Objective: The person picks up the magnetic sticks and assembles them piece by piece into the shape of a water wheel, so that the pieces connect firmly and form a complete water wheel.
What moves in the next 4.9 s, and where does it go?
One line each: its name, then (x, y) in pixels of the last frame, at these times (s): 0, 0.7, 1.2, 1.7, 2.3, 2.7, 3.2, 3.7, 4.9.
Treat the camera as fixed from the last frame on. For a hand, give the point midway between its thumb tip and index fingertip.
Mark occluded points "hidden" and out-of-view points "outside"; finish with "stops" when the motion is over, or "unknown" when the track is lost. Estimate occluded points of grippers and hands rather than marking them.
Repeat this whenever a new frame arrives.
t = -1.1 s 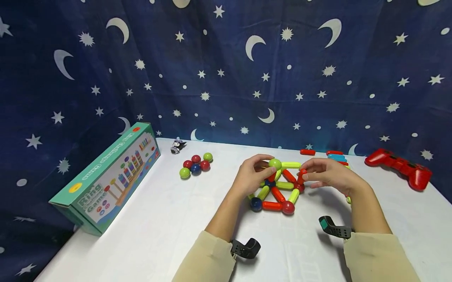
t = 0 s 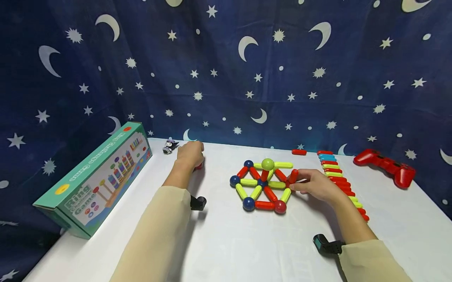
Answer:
lime green magnetic ball: hidden (268, 143) (302, 162) (301, 167) stops
red magnetic stick: (299, 152) (299, 152) (299, 152) (299, 152) (299, 152) (299, 152) (297, 152) (301, 149) (277, 171)
left hand: (202, 154) (271, 142) (307, 162) (305, 166) (282, 164) (276, 164) (275, 165) (274, 165) (269, 161)
right hand: (290, 185) (290, 185) (290, 184) (290, 185) (291, 185) (302, 167) (299, 158) (302, 154) (277, 176)

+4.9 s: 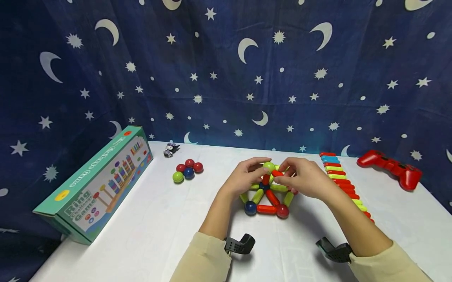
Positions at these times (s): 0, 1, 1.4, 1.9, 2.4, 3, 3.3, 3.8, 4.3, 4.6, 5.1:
red magnetic stick: (366, 222) (366, 222) (366, 222) (361, 222) (358, 227) (338, 204) (311, 199) (288, 202) stops
left hand: (271, 164) (272, 164) (272, 164) (271, 164) (272, 165) (273, 165) (272, 165) (272, 165) (242, 155) (186, 162) (179, 180)
right hand: (278, 179) (289, 181) (347, 206) (367, 221) (362, 230) (339, 205) (312, 197) (290, 202) (286, 202) stops

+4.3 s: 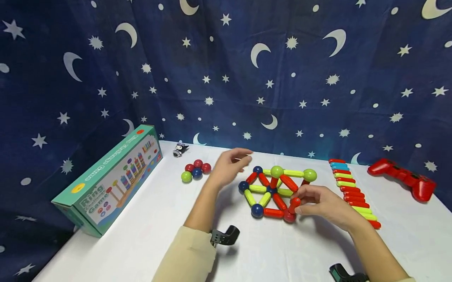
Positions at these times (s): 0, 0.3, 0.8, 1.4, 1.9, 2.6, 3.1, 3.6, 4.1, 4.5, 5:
magnetic stick-and-ball wheel: (274, 191) (274, 191) (274, 191) (274, 191) (274, 191) (286, 200) (286, 195) (279, 193) (273, 191) stops
lime green magnetic stick: (294, 173) (294, 173) (294, 173) (294, 173) (294, 173) (294, 173) (294, 173) (294, 173) (287, 169) (284, 167) (282, 164)
red magnetic stick: (305, 183) (305, 183) (305, 183) (305, 183) (305, 183) (305, 183) (305, 183) (305, 185) (297, 176) (290, 170) (285, 167)
lime green magnetic ball: (310, 175) (310, 175) (310, 175) (310, 175) (310, 175) (310, 175) (310, 175) (309, 175) (301, 166) (294, 160) (287, 156)
red magnetic stick: (290, 183) (290, 183) (290, 183) (290, 183) (290, 183) (290, 183) (290, 183) (289, 182) (286, 179) (289, 178) (292, 174)
red magnetic stick: (295, 206) (294, 205) (294, 206) (295, 205) (294, 207) (293, 206) (293, 207) (293, 207) (296, 200) (302, 195) (303, 186)
lime green magnetic ball: (186, 177) (186, 177) (186, 181) (300, 185) (303, 195) (300, 196) (300, 196) (299, 196) (302, 189) (307, 184) (309, 176)
left hand: (251, 157) (195, 162) (188, 180) (301, 185) (306, 198) (296, 191) (284, 173) (259, 175) (252, 178) (247, 181) (245, 188)
right hand: (294, 206) (293, 209) (293, 209) (294, 209) (295, 209) (293, 208) (293, 209) (290, 216) (293, 209) (299, 202) (304, 195)

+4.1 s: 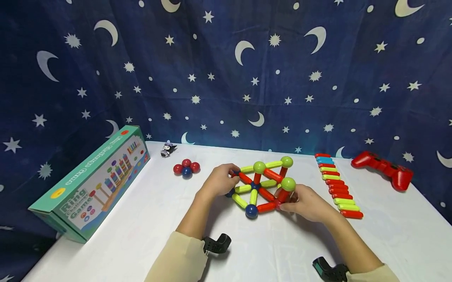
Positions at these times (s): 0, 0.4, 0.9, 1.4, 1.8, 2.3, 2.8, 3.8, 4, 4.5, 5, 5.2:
magnetic stick-and-ball wheel: (258, 186) (258, 187) (259, 186) (259, 182) (261, 182) (264, 185) (262, 187) (266, 191) stops
lime green magnetic stick: (273, 164) (270, 163) (269, 160) (266, 155) (264, 154) (264, 158) (259, 159) hidden hidden hidden hidden hidden
red magnetic stick: (283, 172) (277, 166) (272, 163) (267, 162) (263, 161) (259, 160) (251, 162) hidden hidden hidden hidden hidden
lime green magnetic ball: (287, 162) (280, 156) (274, 152) (268, 147) (265, 146) (262, 149) (253, 151) (248, 152) stops
red magnetic stick: (273, 175) (276, 174) (279, 170) (278, 163) (277, 161) (279, 163) (274, 162) stops
red magnetic stick: (283, 195) (289, 190) (290, 181) (288, 172) (286, 169) (285, 168) (278, 166) hidden hidden hidden hidden hidden
lime green magnetic ball: (288, 184) (293, 179) (295, 171) (292, 162) (290, 159) (290, 158) (282, 155) (276, 153) stops
red magnetic stick: (352, 215) (352, 215) (352, 215) (352, 215) (352, 215) (350, 214) (348, 213) (281, 172) stops
lime green magnetic stick: (349, 208) (349, 208) (349, 208) (349, 208) (349, 208) (349, 208) (349, 208) (349, 208) (348, 208) (346, 207) (335, 210) (309, 185)
left hand: (240, 175) (235, 178) (234, 186) (236, 182) (239, 187) (241, 176) (242, 183) (270, 172) stops
right hand: (280, 204) (286, 197) (291, 190) (291, 185) (303, 187) (356, 217) (351, 215) (283, 173) (289, 173) (350, 207) (331, 208) (310, 188)

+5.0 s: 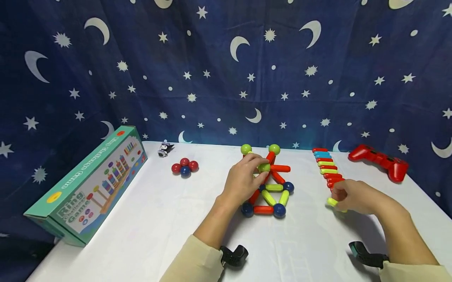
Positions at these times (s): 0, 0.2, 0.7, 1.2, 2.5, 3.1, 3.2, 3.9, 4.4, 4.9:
lime green magnetic stick: (334, 204) (308, 180) (292, 179) (291, 177) (291, 178) (291, 179) (291, 180) (291, 180) (291, 180) (289, 176)
dark blue magnetic ball: (185, 171) (185, 171) (185, 171) hidden (221, 152) (302, 161) (300, 163) (295, 169) (295, 169) (294, 165)
left hand: (270, 169) (270, 169) (268, 168) (189, 162) (226, 154) (306, 160) (305, 164) (298, 167) (242, 152) (238, 169)
right hand: (330, 202) (309, 183) (293, 180) (291, 178) (290, 180) (292, 181) (292, 180) (291, 180) (290, 185) (290, 181)

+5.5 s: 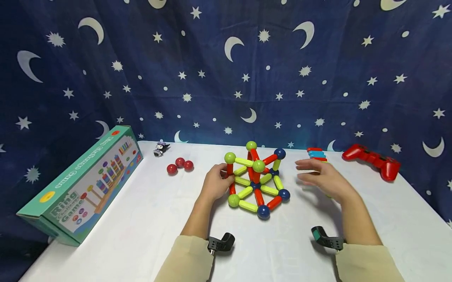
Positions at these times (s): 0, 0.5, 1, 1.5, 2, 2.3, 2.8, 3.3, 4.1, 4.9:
lime green magnetic stick: (336, 194) (331, 193) (318, 189) (276, 170) stops
red magnetic stick: (337, 189) (337, 189) (337, 189) (337, 189) (337, 189) (330, 189) (325, 194) (290, 181) stops
red magnetic ball: (189, 166) (189, 166) (189, 166) (189, 166) (189, 166) (189, 166) (189, 166) (189, 166) hidden (226, 139)
left hand: (234, 173) (235, 173) (235, 180) (238, 184) (237, 184) (237, 184) (237, 184) (237, 185) (195, 160) (232, 140)
right hand: (299, 171) (339, 195) (318, 194) (273, 174) (306, 173) (338, 190) (333, 198) (293, 184) (287, 183) (288, 183)

